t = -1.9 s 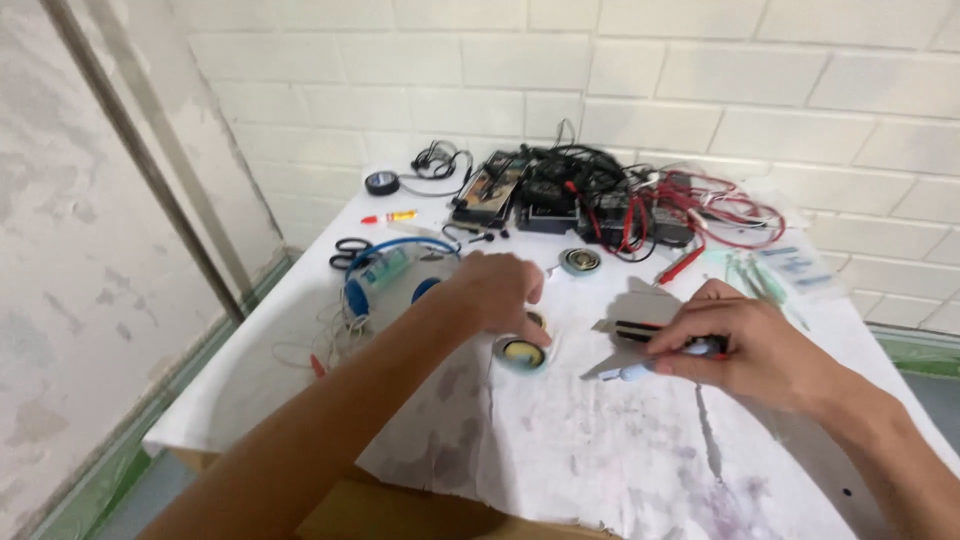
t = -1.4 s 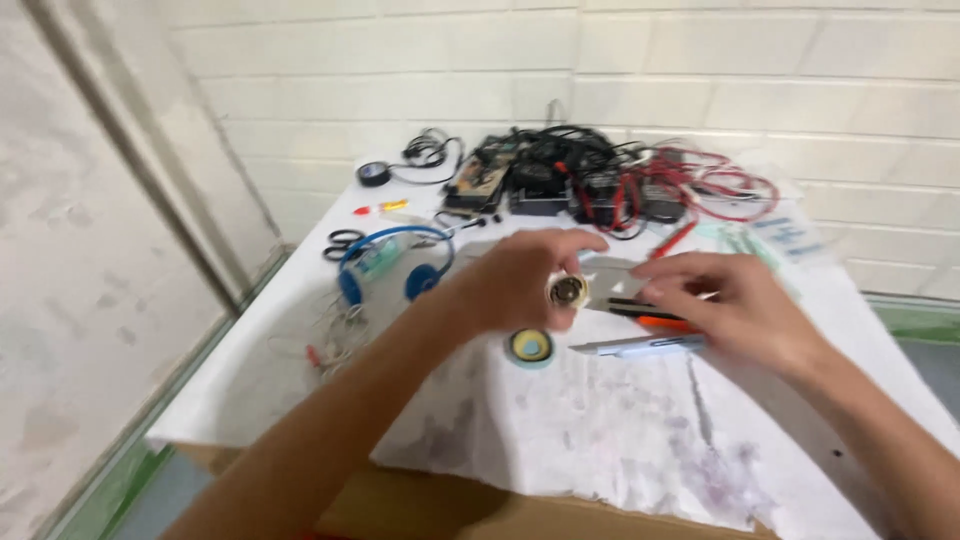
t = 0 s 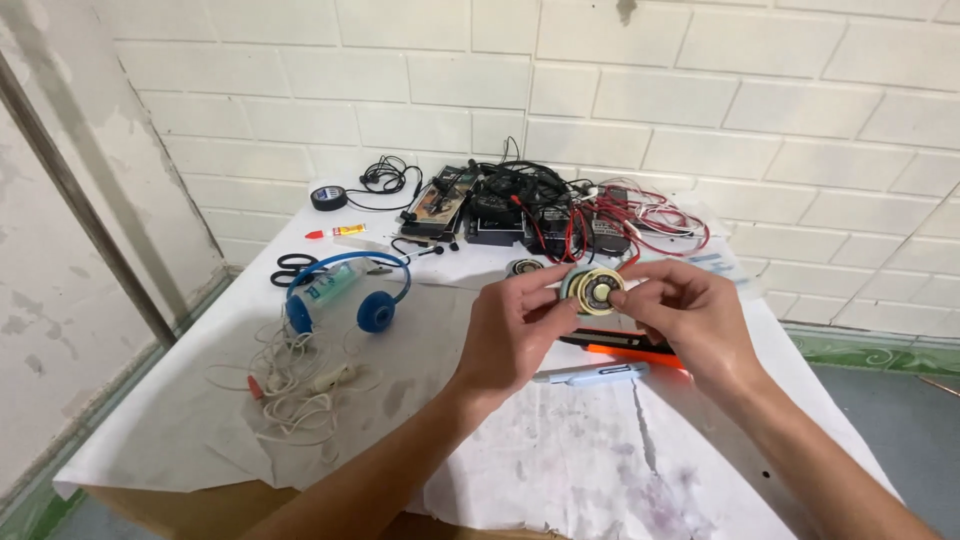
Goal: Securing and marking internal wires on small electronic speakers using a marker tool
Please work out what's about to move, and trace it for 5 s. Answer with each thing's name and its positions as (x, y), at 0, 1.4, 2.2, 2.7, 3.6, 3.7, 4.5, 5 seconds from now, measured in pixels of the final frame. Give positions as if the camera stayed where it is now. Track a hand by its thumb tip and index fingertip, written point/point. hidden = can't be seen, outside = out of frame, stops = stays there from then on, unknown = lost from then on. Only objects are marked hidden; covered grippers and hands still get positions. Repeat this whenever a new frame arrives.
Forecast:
brass-rimmed speaker driver: (598, 291) (601, 290) (602, 300) (598, 312) (593, 298) (595, 298) (588, 293) (597, 286)
teal round speaker cover: (574, 287) (599, 294) (602, 296) (597, 307) (590, 294) stops
left hand: (573, 307)/(572, 273) (584, 309)/(584, 269) (584, 297)/(586, 287) (588, 302)/(590, 289) (578, 291)/(575, 278) (582, 295)/(579, 277) (563, 295)/(563, 273) (578, 299)/(578, 268)
right hand: (615, 308)/(621, 280) (624, 296)/(618, 267) (621, 317)/(618, 258) (614, 317)/(608, 272) (608, 303)/(608, 275) (612, 298)/(611, 275) (588, 331)/(596, 260) (601, 309)/(611, 264)

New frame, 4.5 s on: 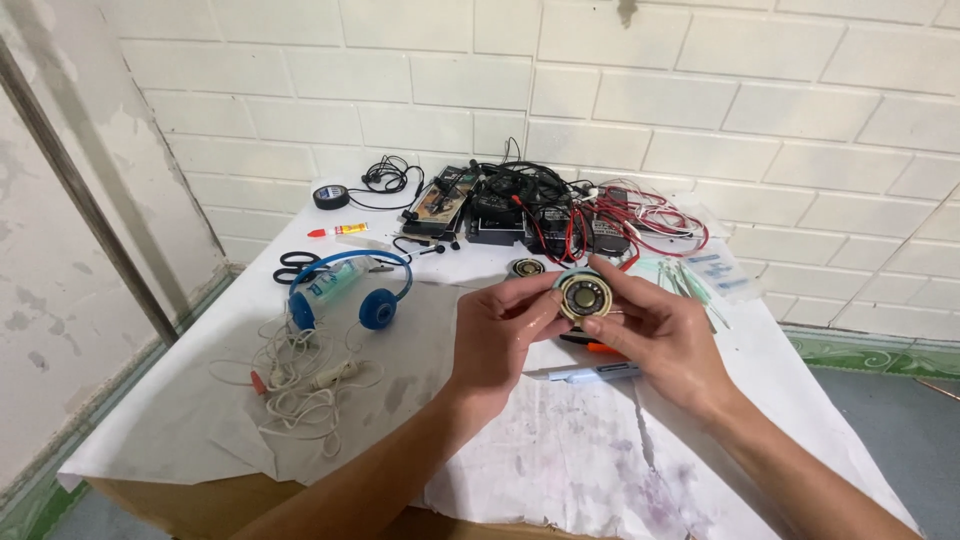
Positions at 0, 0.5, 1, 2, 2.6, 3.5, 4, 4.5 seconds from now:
brass-rimmed speaker driver: (585, 295) (593, 288) (603, 286) (588, 308) (601, 302) (602, 295) (616, 318) (594, 324)
teal round speaker cover: (581, 293) (587, 290) (597, 287) (584, 305) (598, 299) (599, 293) (608, 319) (590, 319)
left hand: (561, 296)/(561, 275) (575, 300)/(576, 270) (574, 303)/(576, 276) (557, 325)/(527, 248) (576, 312)/(568, 312) (586, 310)/(578, 313) (597, 330)/(591, 338) (578, 334)/(564, 331)
right hand: (585, 333)/(594, 263) (597, 311)/(607, 267) (608, 307)/(612, 257) (586, 323)/(601, 285) (589, 316)/(594, 292) (602, 299)/(598, 305) (624, 303)/(606, 321) (590, 309)/(585, 320)

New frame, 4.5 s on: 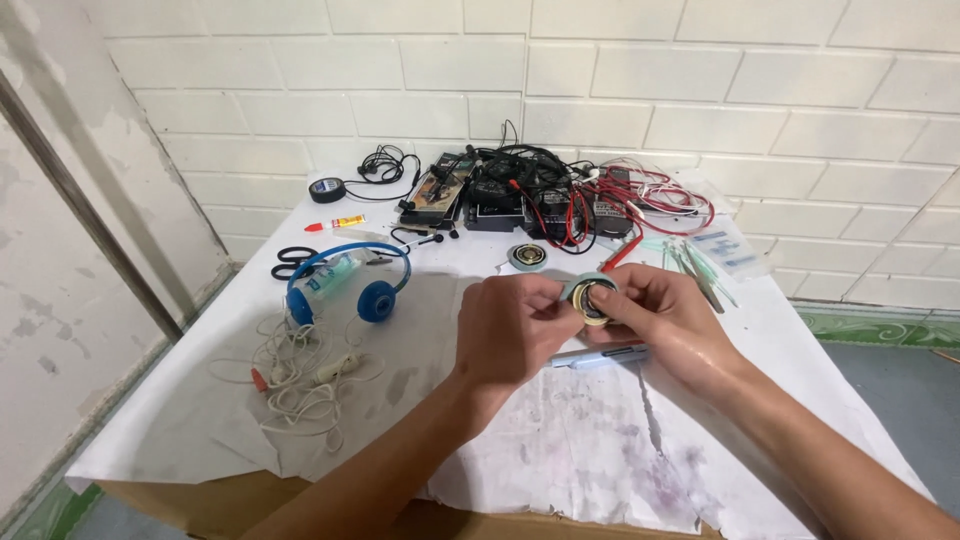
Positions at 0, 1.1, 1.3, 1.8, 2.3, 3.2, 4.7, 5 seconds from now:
brass-rimmed speaker driver: (594, 301) (598, 287) (599, 290) (585, 297) (595, 287) (595, 282) (603, 275) (587, 301)
teal round speaker cover: (590, 297) (594, 287) (593, 290) (584, 295) (592, 285) (591, 281) (601, 273) (586, 300)
left hand: (577, 312)/(563, 311) (576, 292)/(569, 260) (578, 298)/(546, 223) (564, 313)/(496, 211) (569, 316)/(562, 269) (579, 307)/(566, 299) (600, 316)/(561, 242) (610, 344)/(590, 247)
right hand: (589, 287)/(585, 298) (603, 264)/(589, 292) (603, 272)/(585, 302) (577, 296)/(580, 300) (595, 285)/(595, 288) (600, 268)/(589, 288) (605, 283)/(595, 283) (596, 305)/(585, 303)

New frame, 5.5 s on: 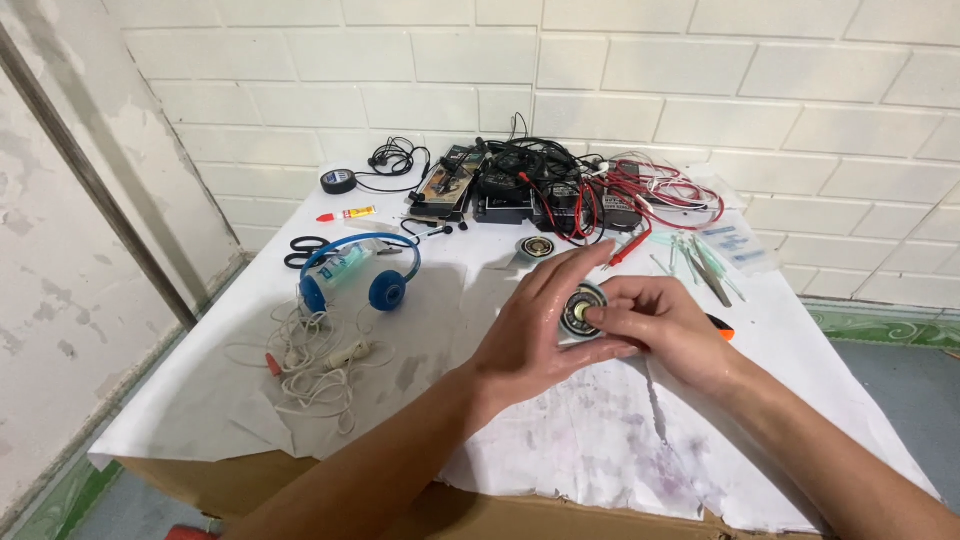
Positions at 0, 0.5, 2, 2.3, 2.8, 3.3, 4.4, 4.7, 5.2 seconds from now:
light blue pen-shaped tool: hidden hidden (629, 250) (635, 254) (641, 256) (623, 305) (607, 353) (605, 346) (624, 324)
teal round speaker cover: (583, 312) (569, 320) hidden hidden (579, 352) (562, 361) stops
left hand: (629, 348)/(613, 242) (605, 320)/(596, 287) (532, 356)/(555, 322) (540, 347)/(550, 347) (581, 368)/(594, 351) (557, 388)/(552, 354) (569, 390)/(552, 350) stops
right hand: (588, 317)/(582, 318) (590, 308)/(578, 327) (647, 270)/(644, 262) (654, 269)/(654, 265) (662, 270)/(660, 269) (642, 315)/(624, 296) (631, 366)/(618, 361) (622, 361)/(607, 353) (625, 342)/(615, 329)

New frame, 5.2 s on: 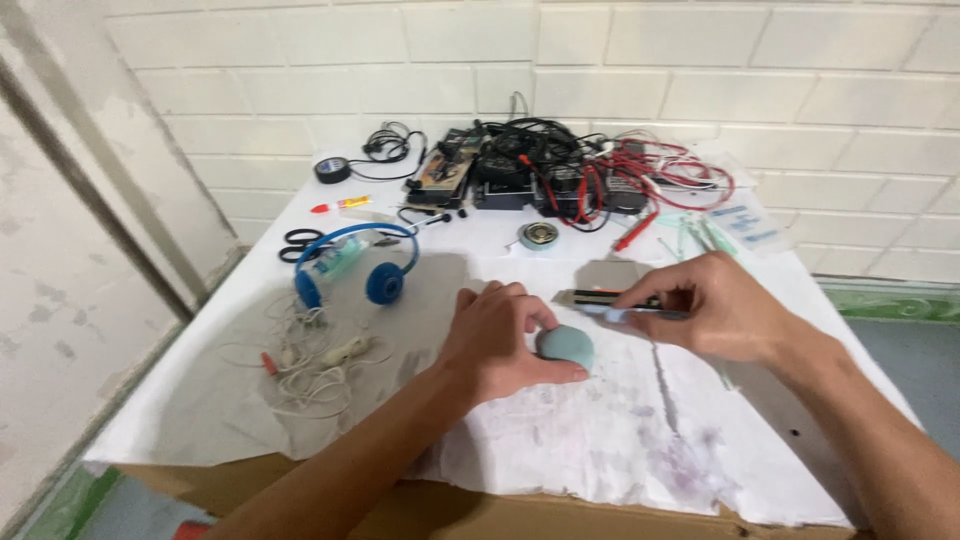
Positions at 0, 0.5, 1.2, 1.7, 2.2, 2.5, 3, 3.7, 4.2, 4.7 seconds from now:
light blue pen-shaped tool: (630, 314) (610, 326) (620, 317) (599, 347) (591, 345) (596, 323) (614, 324) (616, 313) stops
teal round speaker cover: (566, 348) (568, 342) (570, 331) (563, 337) (560, 335) (569, 336) (568, 336) (561, 329) (569, 324) (568, 325)
left hand: (578, 380)/(548, 344) (579, 376)/(545, 329) (579, 371)/(568, 298) (575, 374)/(555, 332) (572, 370)/(553, 329) (575, 365)/(562, 322) (558, 372)/(577, 319) (567, 351)/(541, 325) (572, 360)/(568, 333) (567, 360)/(567, 330)
right hand: (630, 331)/(620, 317) (620, 338)/(604, 329) (637, 330)/(617, 315) (618, 360)/(593, 352) (611, 354)/(590, 347) (618, 337)/(601, 324) (632, 331)/(618, 325) (627, 325)/(616, 316) (623, 334)/(609, 322) (623, 334)/(604, 318)

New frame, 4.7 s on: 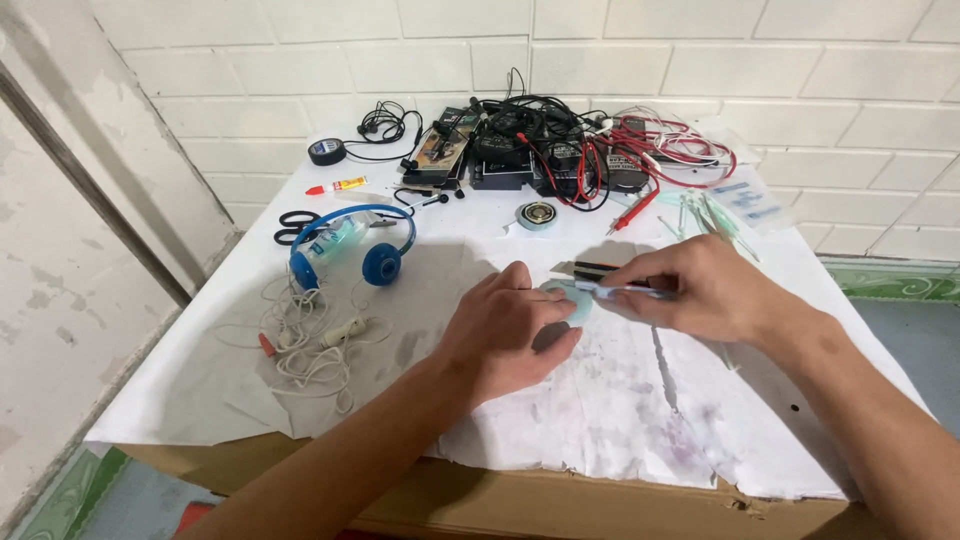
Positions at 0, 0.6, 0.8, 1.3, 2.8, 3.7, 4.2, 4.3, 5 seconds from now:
light blue pen-shaped tool: (612, 291) (637, 276) (628, 281) (630, 291) (616, 279) (620, 283) (589, 311) (593, 296) (618, 281)
teal round speaker cover: (569, 301) (569, 300) (567, 300) (561, 291) (563, 299) (559, 299) (557, 300) (556, 305) (544, 304)
orange and black utility knife: (618, 276) (661, 289) stops
left hand: (567, 337)/(568, 307) (564, 336)/(568, 311) (559, 333)/(569, 311) (560, 334)/(564, 311) (562, 316)/(561, 299) (564, 323)/(549, 247) (557, 322)/(546, 226) (556, 323)/(545, 225) (565, 332)/(537, 295)
right hand: (624, 311)/(605, 295) (644, 289)/(628, 277) (646, 302)/(629, 284) (660, 299)/(639, 288) (629, 294)/(623, 274) (637, 297)/(625, 289) (609, 328)/(590, 315) (609, 313)/(586, 296) (642, 292)/(631, 283)

